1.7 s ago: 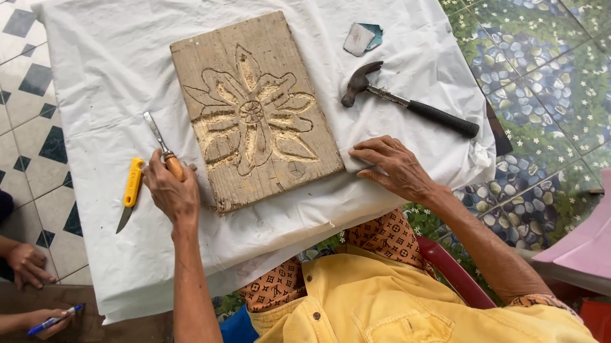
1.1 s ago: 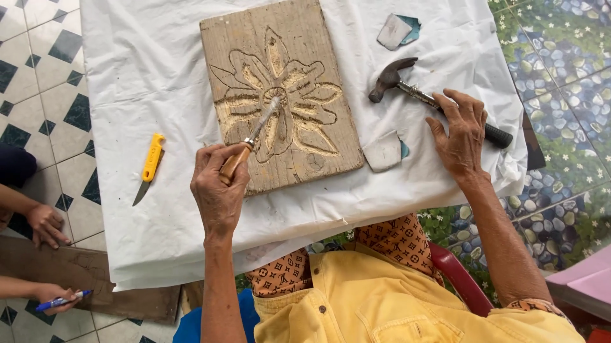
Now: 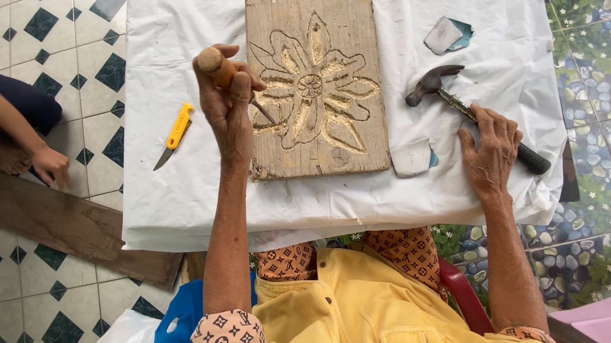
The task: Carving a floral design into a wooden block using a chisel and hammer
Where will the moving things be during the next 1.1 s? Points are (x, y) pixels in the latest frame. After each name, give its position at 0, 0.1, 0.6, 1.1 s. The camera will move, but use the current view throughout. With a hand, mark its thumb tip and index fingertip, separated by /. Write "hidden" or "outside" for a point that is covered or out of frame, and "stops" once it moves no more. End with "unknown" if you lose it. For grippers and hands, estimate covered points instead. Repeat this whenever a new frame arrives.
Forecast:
chisel with wooden handle: (243, 92) (251, 91) (262, 79) (298, 110)
left hand: (242, 73)/(234, 55) (252, 72)/(244, 55) (277, 74)/(267, 56) (328, 100)/(342, 83)

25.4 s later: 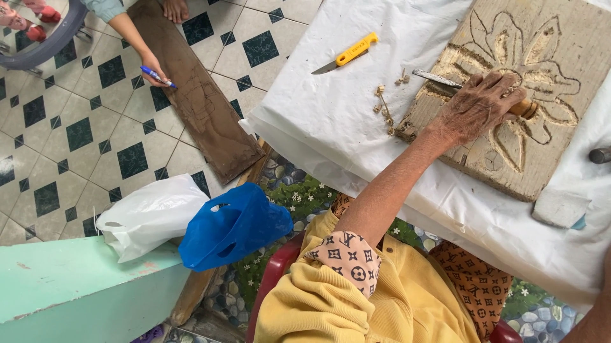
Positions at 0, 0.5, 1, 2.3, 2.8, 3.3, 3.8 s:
chisel with wooden handle: (475, 91) (474, 91) (471, 95) (458, 98) stops
left hand: (512, 116)/(520, 92) (511, 115)/(518, 91) (508, 114)/(515, 96) (499, 121)/(508, 97) (502, 121)/(510, 98) (500, 120)/(510, 96) (500, 115)/(504, 100)

